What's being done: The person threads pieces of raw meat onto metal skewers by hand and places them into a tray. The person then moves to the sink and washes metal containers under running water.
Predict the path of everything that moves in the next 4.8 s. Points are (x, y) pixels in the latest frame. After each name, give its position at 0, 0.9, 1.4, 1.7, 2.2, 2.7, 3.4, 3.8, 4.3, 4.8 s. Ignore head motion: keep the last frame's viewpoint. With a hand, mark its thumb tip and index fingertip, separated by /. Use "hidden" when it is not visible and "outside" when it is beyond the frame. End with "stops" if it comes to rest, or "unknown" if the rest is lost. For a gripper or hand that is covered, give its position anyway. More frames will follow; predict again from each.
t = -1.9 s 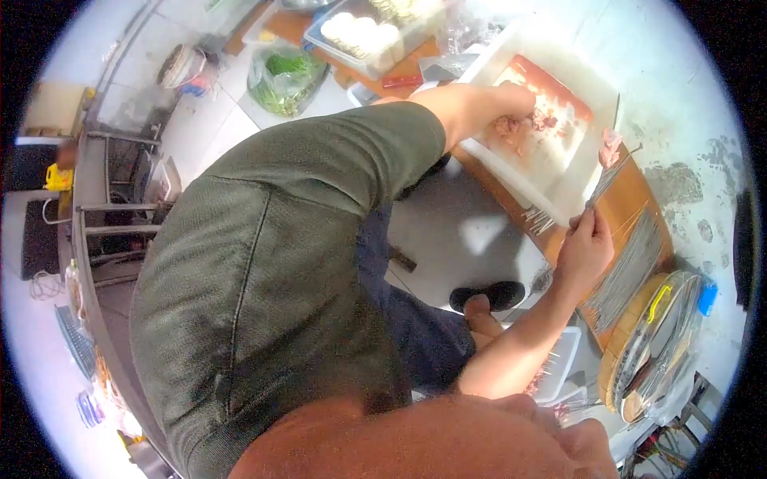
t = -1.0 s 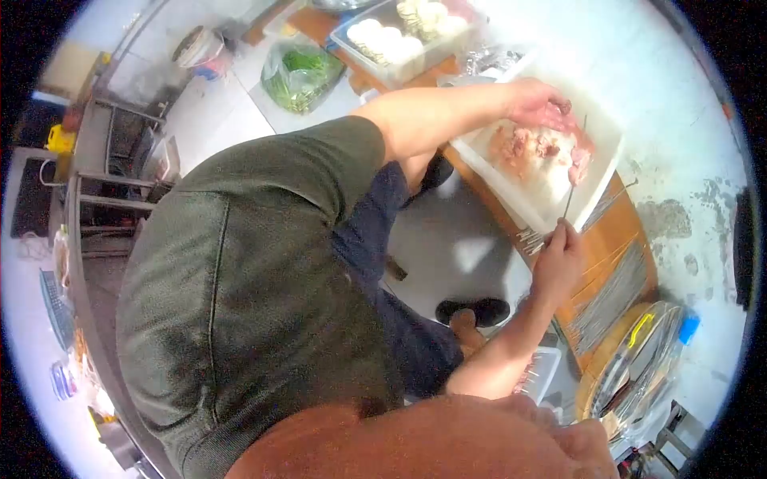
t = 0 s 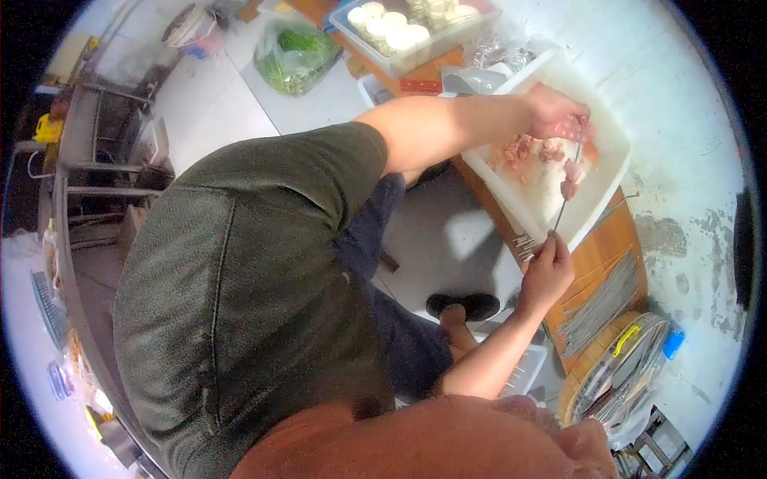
metal skewer loaded with meat: (568, 190) (570, 187) (571, 185) (572, 187) (572, 184) (576, 176) stops
dark red meat chunk: (580, 125) (582, 122) (582, 124) (586, 118) (584, 123) (585, 153) (587, 129) (583, 113) (587, 121) (584, 106)
left hand: (587, 128)/(585, 136) (589, 130)/(590, 141) (589, 138)/(588, 142) (585, 130)/(599, 141) (585, 146)/(594, 150) (593, 151)/(587, 163) (589, 137)/(586, 142) (585, 132)/(595, 135) (585, 149)/(598, 144) (584, 111)/(588, 122)
right hand: (551, 239)/(548, 233) (554, 235)/(551, 229) (555, 235)/(554, 228) (557, 235)/(557, 229) (556, 233)/(556, 225) (556, 219)/(552, 212) (555, 218)/(552, 211) (554, 222)/(552, 214) (557, 221)/(554, 215) (556, 226)/(555, 220)

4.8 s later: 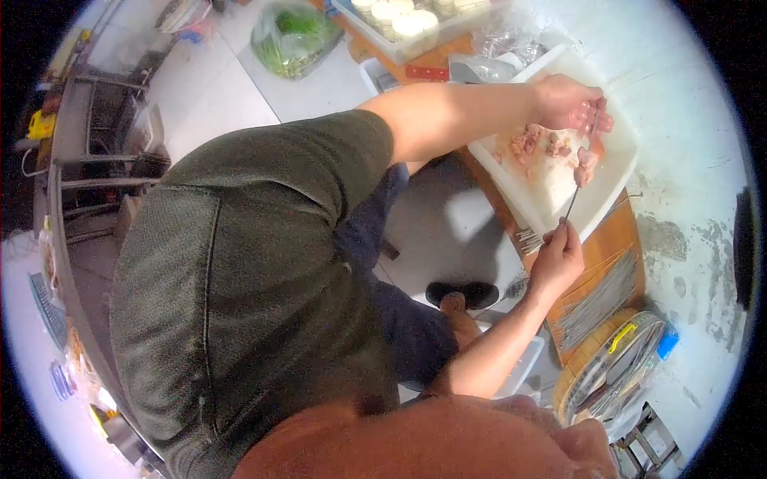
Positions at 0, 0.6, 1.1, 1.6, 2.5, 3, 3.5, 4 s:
metal skewer loaded with meat: (581, 176) (581, 176) (584, 178) (585, 177) (589, 173) (614, 194) (626, 218) (626, 222)
dark red meat chunk: (597, 107) (596, 114) (599, 120) (599, 124) (599, 150) (626, 172) (640, 195) (641, 199)
left hand: (597, 113)/(600, 123) (599, 120)/(601, 126) (603, 129)/(602, 138) (595, 152)/(608, 148) (607, 145)/(599, 158) (574, 121)/(572, 125) (558, 151)/(557, 145) (570, 163)/(562, 151)
right hand: (562, 227)/(561, 220) (561, 226)/(560, 221) (564, 230)/(562, 222) (564, 227)/(563, 218) (567, 217)/(561, 209) (586, 231)/(581, 223) (596, 252)/(592, 244) (597, 255)/(592, 247)

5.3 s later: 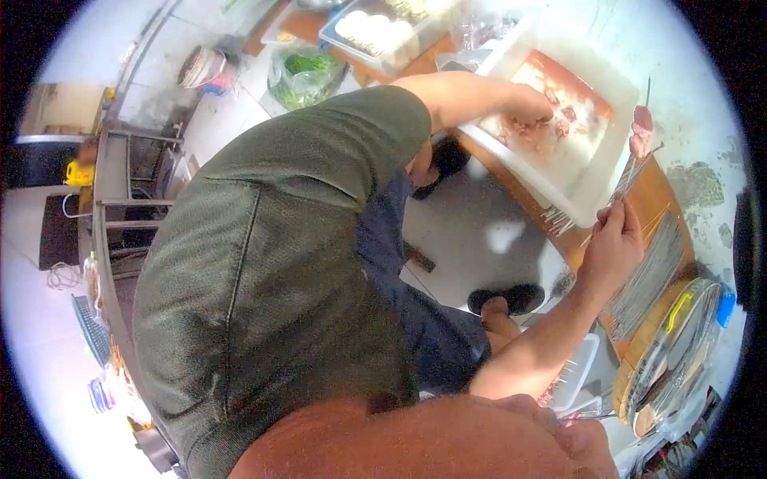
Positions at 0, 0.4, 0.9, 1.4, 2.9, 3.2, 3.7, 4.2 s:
metal skewer loaded with meat: (638, 150) (638, 153) (640, 154) (635, 148) (576, 137) (576, 135) (574, 130) (576, 128)
dark red meat chunk: (642, 117) (644, 121) (645, 122) (639, 118) (573, 106) (574, 104) (572, 97) (574, 95)
fatty pink meat piece: hidden (549, 100) (543, 98) (573, 83) (573, 57) stops
left hand: (537, 123)/(536, 122) (543, 111)/(544, 108) (540, 106)/(539, 107) (570, 75)/(579, 76) (580, 64)/(585, 67) (583, 67)/(592, 78) (578, 63)/(586, 75) (579, 62)/(583, 75)
right hand: (617, 202)/(612, 195) (619, 204)/(613, 198) (620, 203)/(611, 200) (614, 203)/(609, 199) (572, 193)/(568, 188) (570, 191)/(568, 188) (568, 187)/(566, 182) (569, 186)/(567, 180)

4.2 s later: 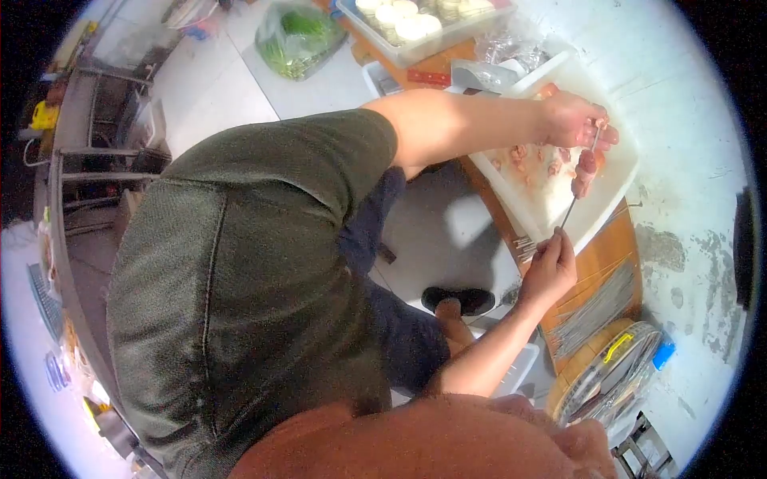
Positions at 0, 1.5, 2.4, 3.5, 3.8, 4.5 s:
metal skewer loaded with meat: (578, 189) (588, 187) (589, 179) (613, 379) (511, 420) (517, 416)
dark red meat chunk: (587, 160) (596, 170) (594, 168) (628, 368) hidden hidden
fatty pink meat piece: (600, 122) (601, 153) (598, 156) (643, 356) hidden hidden
left hand: (605, 135)/(603, 146) (609, 159)/(601, 175) (604, 170)/(598, 173) (558, 141)/(553, 137) (527, 138)/(529, 134) (533, 153)/(537, 146)
right hand: (555, 238)/(554, 229) (564, 233)/(563, 226) (566, 220)/(556, 217) (571, 397)/(569, 389) (478, 413)/(476, 409) (535, 358)/(529, 357)

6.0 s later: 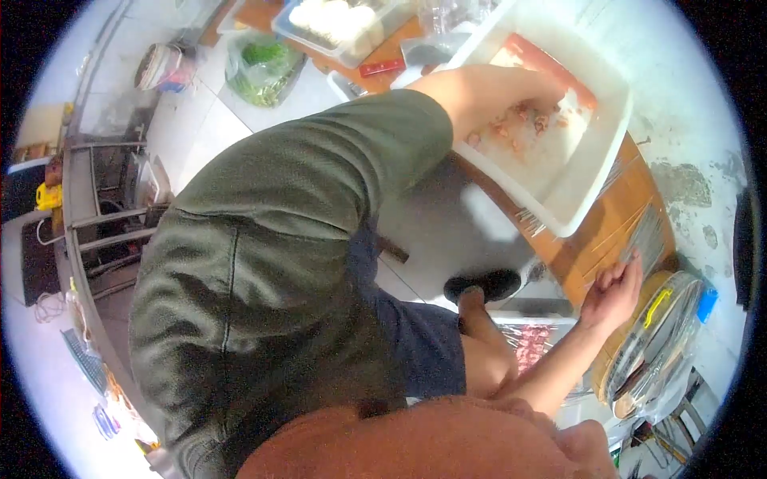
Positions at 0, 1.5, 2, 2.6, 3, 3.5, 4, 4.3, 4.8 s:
thin metal skewer: (635, 243) (548, 145) (558, 146) (560, 142) (558, 142) (562, 144) (564, 140) (566, 141) (570, 144)
left hand: (551, 112)/(552, 108) (562, 46)/(569, 64) (571, 58)/(577, 75) (571, 56)/(576, 70) (572, 54)/(577, 69) (569, 60)/(571, 64) (560, 68)/(571, 58) (565, 72)/(574, 64) (574, 73)/(579, 77)
right hand: (629, 259)/(631, 245) (527, 217)/(519, 212) (533, 215)/(528, 211) (536, 215)/(529, 211) (535, 214)/(531, 212) (540, 217)/(544, 213) stops

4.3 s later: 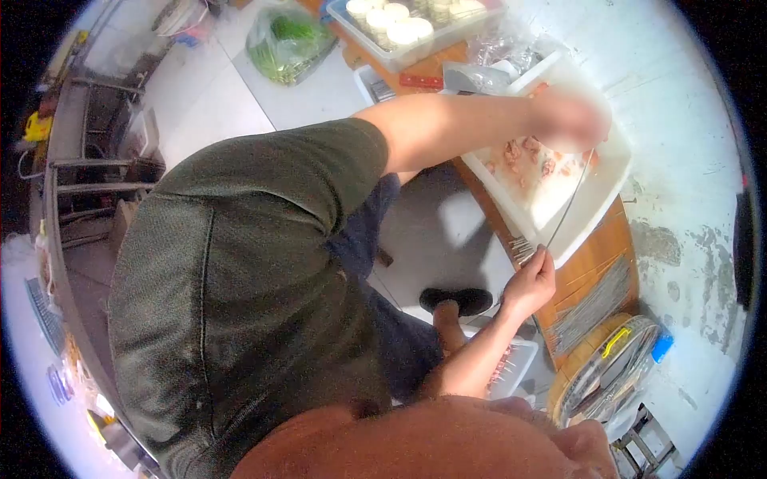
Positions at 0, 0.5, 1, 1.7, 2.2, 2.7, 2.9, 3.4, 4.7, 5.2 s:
thin metal skewer: (574, 194) (577, 197) (572, 191) (568, 190) (569, 192) (571, 190) (570, 191) (574, 188) (604, 223) (570, 204)
red meat chunk: hidden hidden hidden hidden hidden hidden hidden (590, 157) (614, 208) (572, 195)
small pale meat piece: hidden hidden hidden hidden hidden hidden hidden hidden (537, 145) (584, 134)
left hand: (590, 140)/(598, 135) (597, 144)/(599, 147) (595, 137)/(595, 141) (598, 126)/(597, 131) (598, 141)/(597, 143) (601, 140)/(599, 148) (600, 136)/(599, 145) (597, 160)/(592, 166) (539, 148)/(545, 141) (583, 142)/(585, 137)
right hand: (541, 250)/(540, 249) (544, 252)/(545, 250) (540, 248)/(538, 246) (540, 247)/(535, 247) (537, 247)/(530, 249) (540, 244)/(530, 250) (541, 245)/(531, 252) (540, 241)/(530, 244) (572, 266)/(569, 259) (548, 256)/(545, 251)

